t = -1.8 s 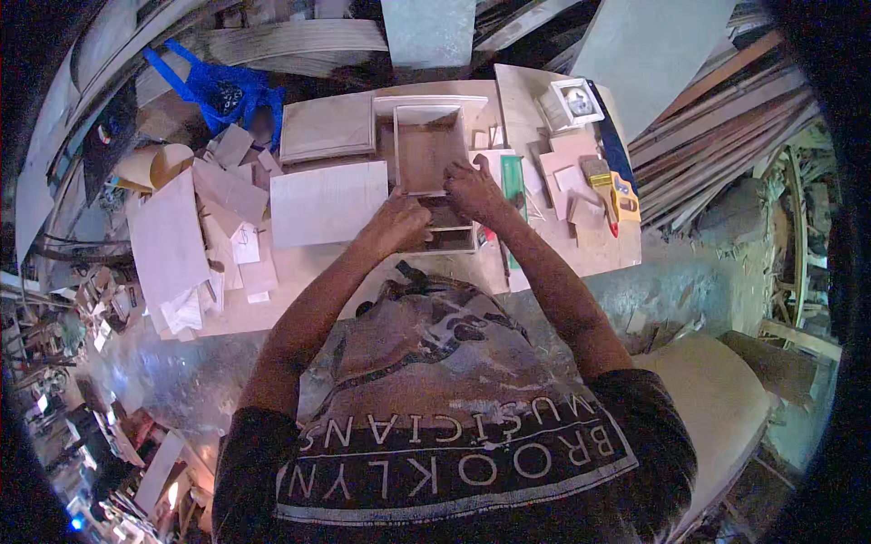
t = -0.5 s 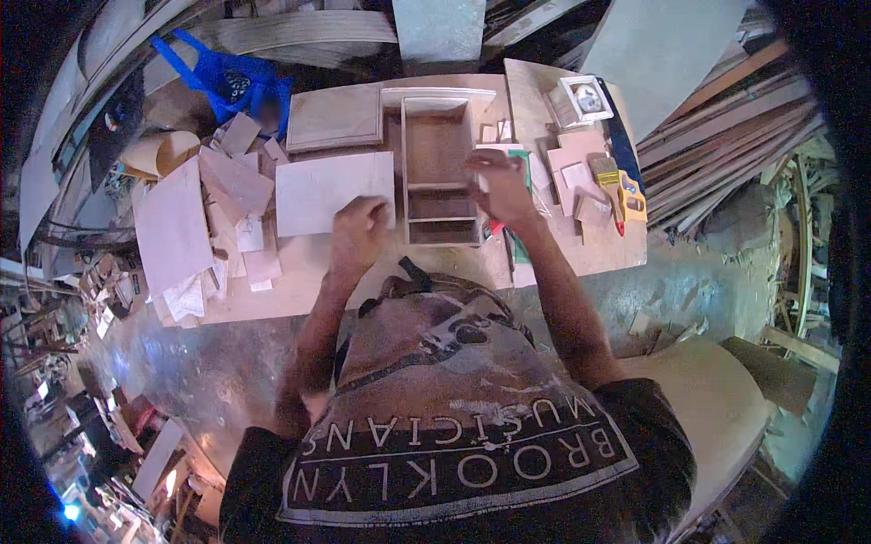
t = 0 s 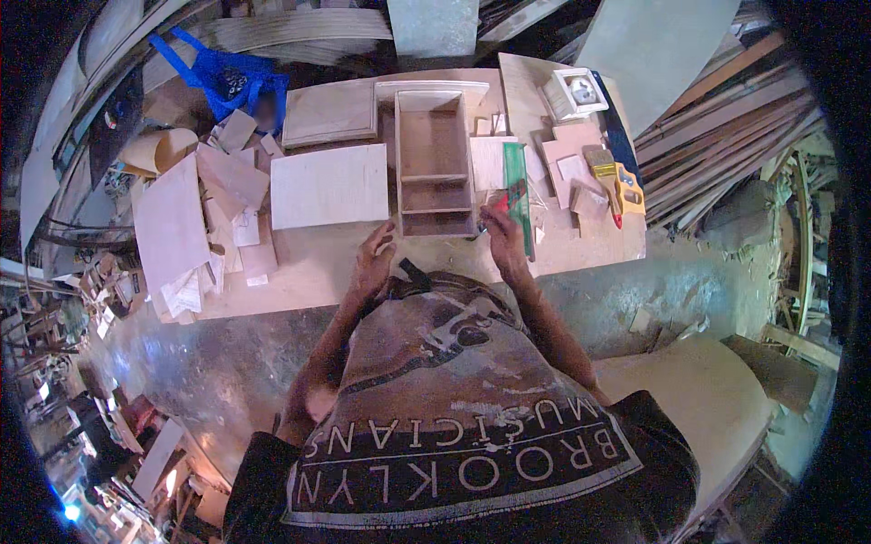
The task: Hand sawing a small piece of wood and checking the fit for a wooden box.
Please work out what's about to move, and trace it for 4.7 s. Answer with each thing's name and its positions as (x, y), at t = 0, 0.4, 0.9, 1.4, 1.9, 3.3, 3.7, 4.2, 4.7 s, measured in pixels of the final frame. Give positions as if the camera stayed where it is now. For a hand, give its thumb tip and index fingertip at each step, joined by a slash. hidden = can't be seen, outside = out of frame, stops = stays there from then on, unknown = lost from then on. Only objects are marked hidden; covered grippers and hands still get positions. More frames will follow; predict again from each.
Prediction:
left hand: (393, 245)/(390, 221) (393, 250)/(393, 217) (392, 253)/(394, 218) (392, 257)/(397, 216) (394, 255)/(398, 217) (396, 255)/(400, 213) (394, 252)/(396, 215) (366, 275)/(364, 281) (386, 310)/(371, 312)
right hand: (489, 219)/(484, 209) (483, 226)/(476, 211) (485, 233)/(476, 215) (484, 245)/(474, 218) (483, 244)/(475, 216) (486, 242)/(475, 214) (492, 231)/(485, 209) (519, 167)/(520, 154) (494, 284)/(489, 280)

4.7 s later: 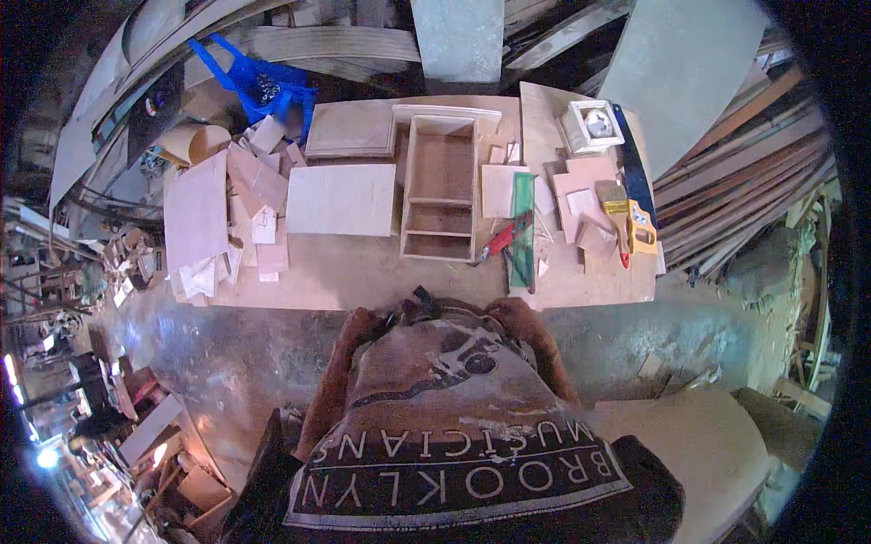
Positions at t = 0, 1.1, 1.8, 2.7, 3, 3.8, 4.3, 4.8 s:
square pale plywood piece: (499, 190) (499, 190) (499, 190) (499, 190) (499, 190) (499, 190) (496, 184) (515, 128)
left hand: (388, 324)/(374, 324) (528, 348)/(532, 329) (522, 408)/(538, 402) (548, 425)/(571, 411) (535, 439)/(560, 425) (456, 294)/(449, 270) (460, 290)/(452, 268) (433, 283)/(421, 267)
right hand: (492, 310)/(489, 307) (493, 300)/(466, 306) (449, 335)/(460, 333) (490, 367)/(491, 369) (484, 388)/(481, 382) (503, 208)/(496, 163) (507, 194)/(509, 151) (540, 124)/(536, 110)

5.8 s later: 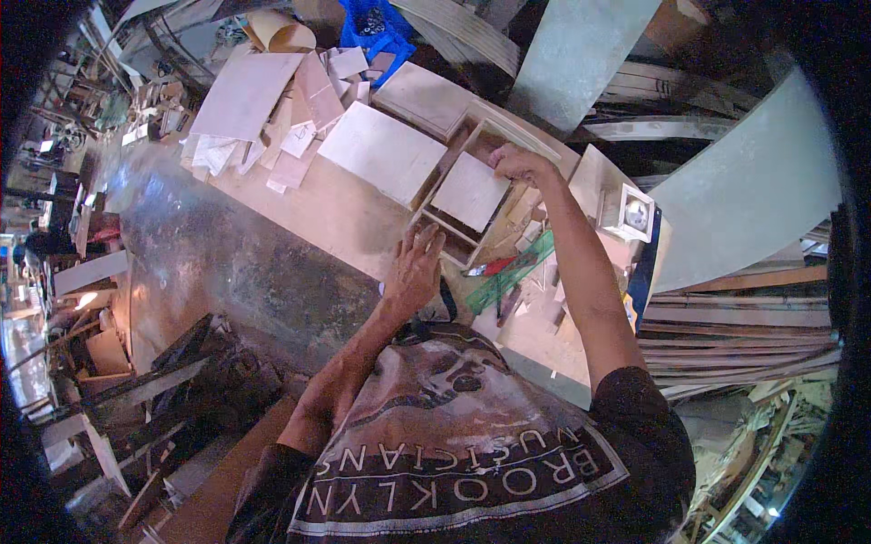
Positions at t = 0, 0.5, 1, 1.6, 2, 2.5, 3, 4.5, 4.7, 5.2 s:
square pale plywood piece: (471, 192) (472, 196) (465, 197) (474, 198) (467, 199) (462, 200) (476, 199) (542, 240) stops
left hand: (436, 262)/(441, 234) (434, 261)/(441, 232) (433, 264)/(440, 235) (438, 263)/(446, 235) (440, 264)/(445, 234) (437, 262)/(443, 235) (438, 264)/(445, 234) (383, 265)/(382, 245) (403, 248)/(401, 229) (388, 247)/(386, 229)
right hand: (499, 173)/(497, 169) (495, 177)/(496, 171) (493, 179)/(494, 172) (494, 183)/(499, 174) (492, 182)/(496, 178) (492, 184)/(497, 177) (497, 183)/(495, 180) (512, 200)/(518, 193) (488, 221)/(492, 216) (536, 187)/(538, 188)

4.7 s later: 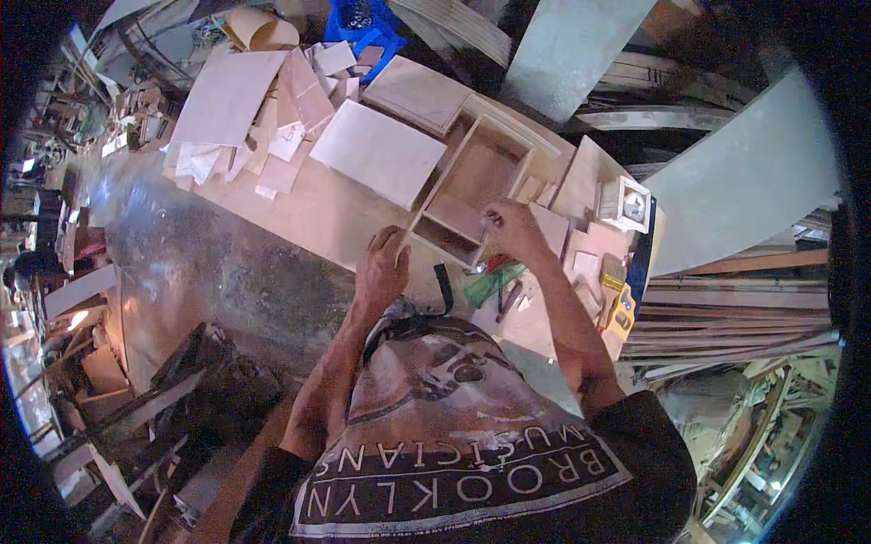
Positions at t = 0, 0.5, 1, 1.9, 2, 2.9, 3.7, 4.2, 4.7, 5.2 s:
left hand: (403, 251)/(401, 232) (388, 251)/(385, 233) (388, 264)/(385, 243) (418, 243)/(411, 212) (414, 247)/(409, 213) (401, 253)/(400, 222) (369, 252)/(367, 226) (360, 250)/(360, 224) (348, 266)/(341, 244) (354, 310)/(351, 295)
right hand: (487, 219)/(491, 213) (535, 182)/(536, 184) (496, 292)/(503, 284) (464, 273)/(483, 240) (460, 279)/(478, 245) (480, 265)/(507, 233) (461, 204)/(467, 184) (513, 147)/(523, 131) (558, 125)/(554, 114) (546, 119)/(542, 115)

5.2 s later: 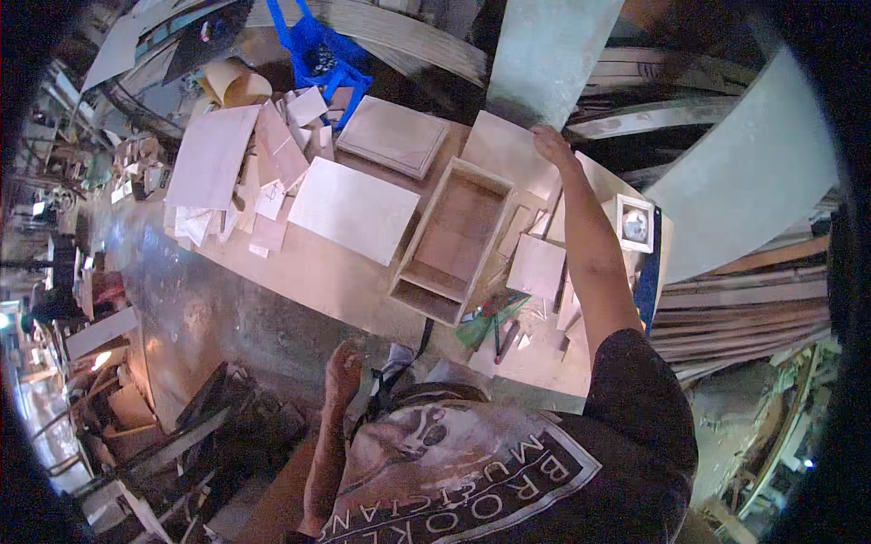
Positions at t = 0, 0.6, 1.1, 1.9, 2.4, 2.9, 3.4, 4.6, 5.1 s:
plywood divider panel: (446, 253) (446, 253) (445, 250) (485, 233) (531, 314) (527, 324) stops
left hand: (356, 357)/(353, 342) (369, 343)/(365, 327) (348, 338)/(346, 322) (371, 304)/(372, 289) (400, 287)/(401, 270) (387, 293)/(392, 264) (385, 291)/(385, 261) (396, 293)/(397, 257) (405, 312)/(408, 269)
right hand: (534, 135)/(530, 132) (456, 241)/(460, 232) (454, 246)/(456, 220) (476, 268)/(517, 208) (539, 327)/(540, 312) (509, 328)/(522, 314) (470, 331)/(482, 312) (463, 327)/(485, 302) (445, 336)/(468, 298)

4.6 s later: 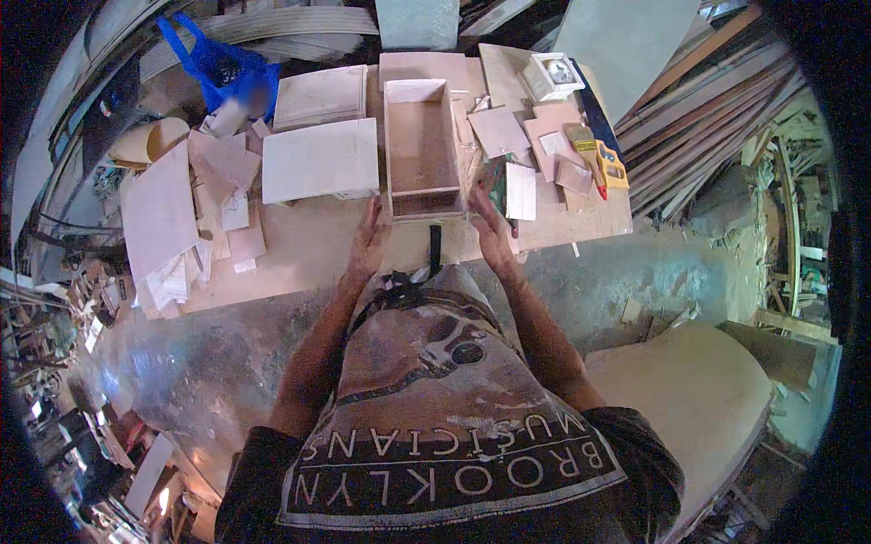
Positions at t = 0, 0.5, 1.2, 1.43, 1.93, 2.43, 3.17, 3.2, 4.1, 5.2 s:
left hand: (393, 227)/(377, 196) (409, 247)/(390, 210) (424, 204)/(426, 183) (431, 203)/(436, 195) (431, 203)/(434, 201) (434, 202)/(439, 201) (433, 201)/(437, 197) (432, 202)/(436, 198) (379, 235)/(372, 211) (386, 207)/(386, 203)
right hand: (468, 225)/(474, 192) (457, 243)/(457, 200) (465, 228)/(463, 203) (456, 227)/(455, 204) (456, 222)/(454, 199) (459, 223)/(455, 201) (456, 224)/(455, 204) (455, 224)/(454, 204) (476, 210)/(471, 190) (461, 195)/(458, 186)

